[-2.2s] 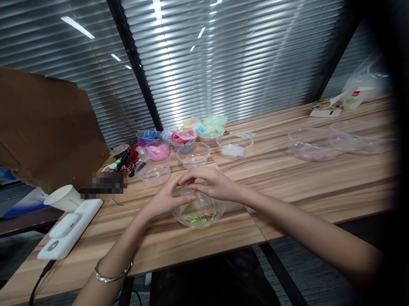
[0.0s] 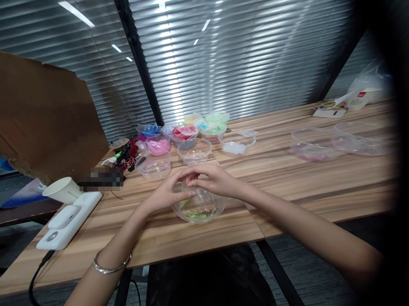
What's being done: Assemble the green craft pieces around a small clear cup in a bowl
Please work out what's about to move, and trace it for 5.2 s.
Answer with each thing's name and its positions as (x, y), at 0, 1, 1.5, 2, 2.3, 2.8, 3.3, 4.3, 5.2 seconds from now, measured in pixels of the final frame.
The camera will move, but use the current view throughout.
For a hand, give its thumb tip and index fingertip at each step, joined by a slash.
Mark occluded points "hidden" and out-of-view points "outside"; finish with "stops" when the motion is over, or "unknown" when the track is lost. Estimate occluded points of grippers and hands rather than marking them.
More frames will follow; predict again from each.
small clear plastic bag of green beads: (185, 199) (186, 199) (186, 200) (185, 201) (183, 198) (184, 197) (180, 188) (180, 190) (187, 192)
clear plastic bowl with green beads: (199, 202) (199, 202) (199, 202) (199, 202) (199, 202) (199, 202) (199, 202) (199, 202) (208, 208)
left hand: (197, 193)/(200, 171) (196, 192)/(198, 171) (196, 193)/(195, 173) (195, 200)/(198, 175) (196, 200)/(200, 177) (195, 194)/(197, 173) (190, 180)/(189, 162) (191, 181)/(191, 164) (198, 189)/(200, 171)
right hand: (190, 184)/(178, 178) (191, 182)/(178, 178) (191, 183)/(177, 172) (191, 188)/(175, 182) (192, 192)/(173, 188) (195, 186)/(176, 189) (199, 203)/(182, 211) (200, 202)/(198, 212) (217, 231)/(205, 234)

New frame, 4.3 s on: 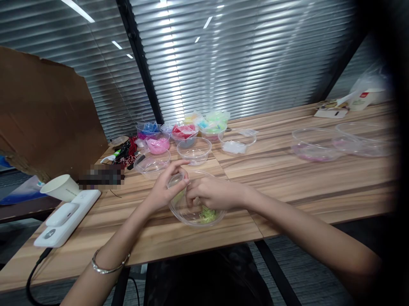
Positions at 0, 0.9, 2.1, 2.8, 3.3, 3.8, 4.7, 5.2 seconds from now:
small clear plastic bag of green beads: (179, 189) (186, 191) (193, 191) (186, 187) stops
clear plastic bowl with green beads: (198, 202) (206, 208) (197, 200) stops
left hand: (190, 180)/(190, 163) (196, 188)/(199, 170) (183, 191)/(185, 177) (181, 180)/(189, 166) (190, 187)/(188, 164) (190, 186)/(189, 165) stops
right hand: (199, 201)/(196, 211) (216, 230)/(203, 233) (190, 182)/(189, 186) (190, 172)/(188, 173) (191, 169)/(187, 169) (190, 172)/(184, 173) (194, 172)/(181, 174) (190, 174)/(182, 174)

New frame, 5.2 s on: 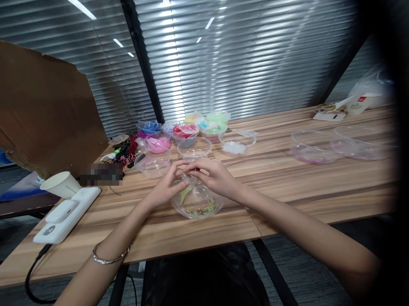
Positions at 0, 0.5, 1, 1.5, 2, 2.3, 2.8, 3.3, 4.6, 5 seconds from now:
left hand: (189, 183)/(189, 164) (189, 183)/(189, 163) (189, 182)/(190, 164) (188, 181)/(186, 162) (184, 176)/(182, 160) (187, 180)/(186, 163) (188, 182)/(188, 164) (187, 179)/(187, 163) stops
right hand: (191, 173)/(183, 173) (194, 171)/(182, 169) (197, 170)/(182, 165) (195, 172)/(184, 168) (202, 187)/(195, 190) (200, 192)/(201, 194) (214, 206)/(199, 219) (209, 214)/(198, 220) (209, 214)/(198, 222) (208, 216)/(202, 222)

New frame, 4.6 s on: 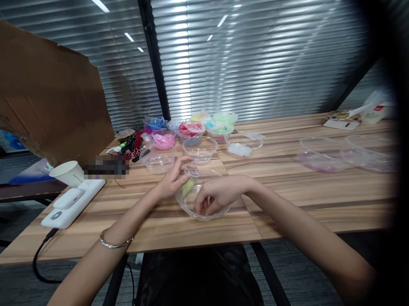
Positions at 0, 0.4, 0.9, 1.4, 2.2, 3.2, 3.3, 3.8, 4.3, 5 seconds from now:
small clear plastic bag of green beads: (189, 181) (188, 181) (189, 180) (188, 180) (188, 183) (193, 187) stops
left hand: (191, 176)/(193, 161) (191, 176)/(194, 160) (190, 175)/(193, 160) (189, 174)/(193, 159) (187, 175)/(190, 160) (193, 189)/(193, 161) stops
right hand: (211, 212)/(200, 219) (210, 215)/(203, 219) (211, 217)/(204, 218) (205, 219)/(202, 218) (194, 186)/(196, 181) (194, 173)/(190, 171) (194, 173)/(190, 171) (197, 173)/(192, 172) (196, 174)/(186, 171) (196, 173)/(186, 169)

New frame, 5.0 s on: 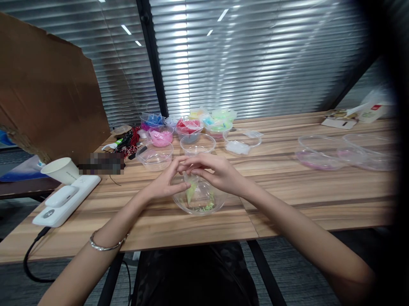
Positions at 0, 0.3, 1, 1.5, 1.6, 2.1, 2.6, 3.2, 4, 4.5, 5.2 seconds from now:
right hand: (193, 171)/(183, 167) (193, 175)/(182, 170) (193, 172)/(185, 166) (194, 169)/(185, 164) (195, 169)/(186, 163) (193, 174)/(183, 163) (192, 171)/(185, 165) (195, 170)/(184, 164) (196, 173)/(184, 160) stops

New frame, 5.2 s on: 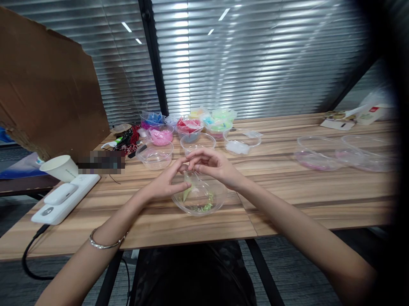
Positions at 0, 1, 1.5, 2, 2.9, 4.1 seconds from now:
small clear plastic bag of green beads: (187, 184) (187, 184) (187, 183) (183, 180) (181, 176) (181, 176)
left hand: (191, 185)/(193, 158) (192, 186)/(196, 161) (191, 186)/(195, 161) (185, 175)/(186, 156) (183, 172)/(184, 155) (183, 172)/(185, 155)
right hand: (195, 168)/(187, 158) (193, 169)/(189, 168) (191, 172)/(189, 164) (199, 172)/(195, 179) (195, 196)/(184, 207) (207, 198)/(200, 209)

